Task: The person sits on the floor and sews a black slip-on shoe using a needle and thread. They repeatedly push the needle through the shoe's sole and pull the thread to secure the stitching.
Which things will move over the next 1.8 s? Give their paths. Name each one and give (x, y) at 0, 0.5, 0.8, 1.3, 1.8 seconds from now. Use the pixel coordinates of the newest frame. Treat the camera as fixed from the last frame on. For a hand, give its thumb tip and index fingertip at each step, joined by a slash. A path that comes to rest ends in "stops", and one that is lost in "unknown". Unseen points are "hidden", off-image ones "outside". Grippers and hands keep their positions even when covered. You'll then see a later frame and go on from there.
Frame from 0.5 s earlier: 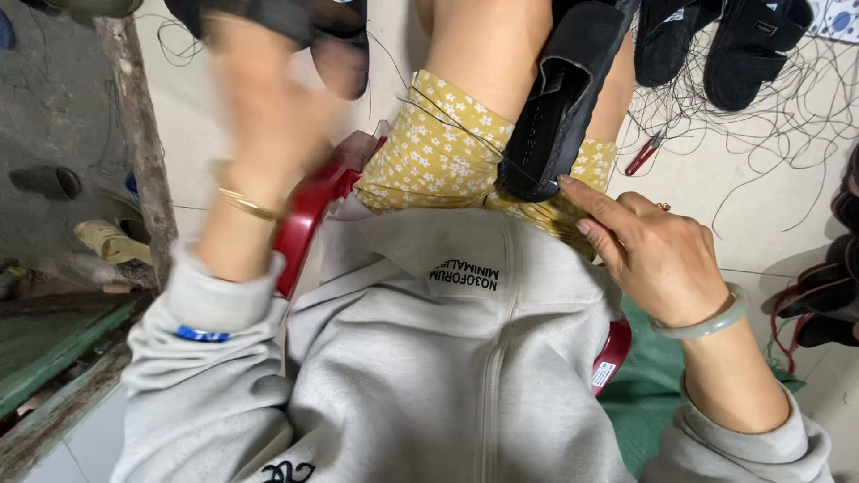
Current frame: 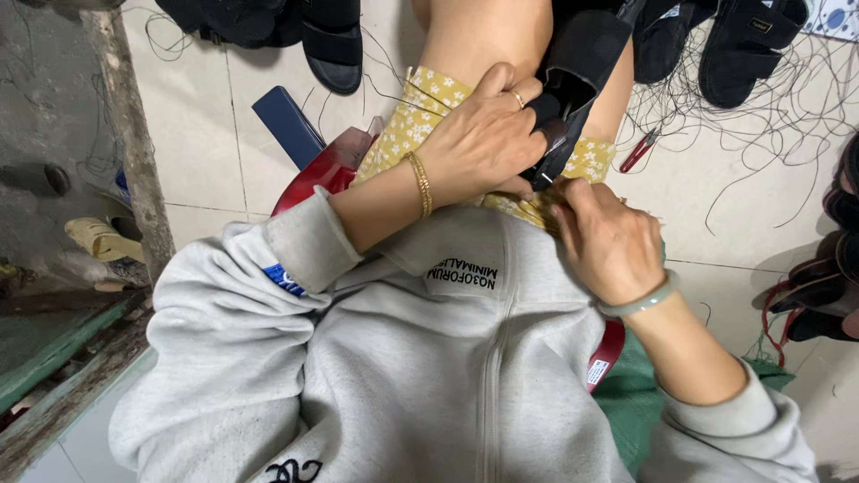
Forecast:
black slip-on shoe: (577, 83) (564, 100) (569, 95) (564, 92) (569, 103)
dark-handled sewing awl needle: (548, 138) (510, 226) (535, 140) (536, 173) (505, 167)
black sewing thread: (548, 185) (543, 187) (542, 186) (582, 214) (555, 210)
left hand: (529, 202)/(517, 144) (532, 254)/(522, 241) (523, 193)/(509, 178) (520, 185)/(488, 182) (508, 188)/(484, 187)
right hand: (552, 209)/(567, 196) (555, 215)/(564, 195) (556, 214)/(556, 186) (626, 296)/(638, 213) (576, 207)/(573, 209)

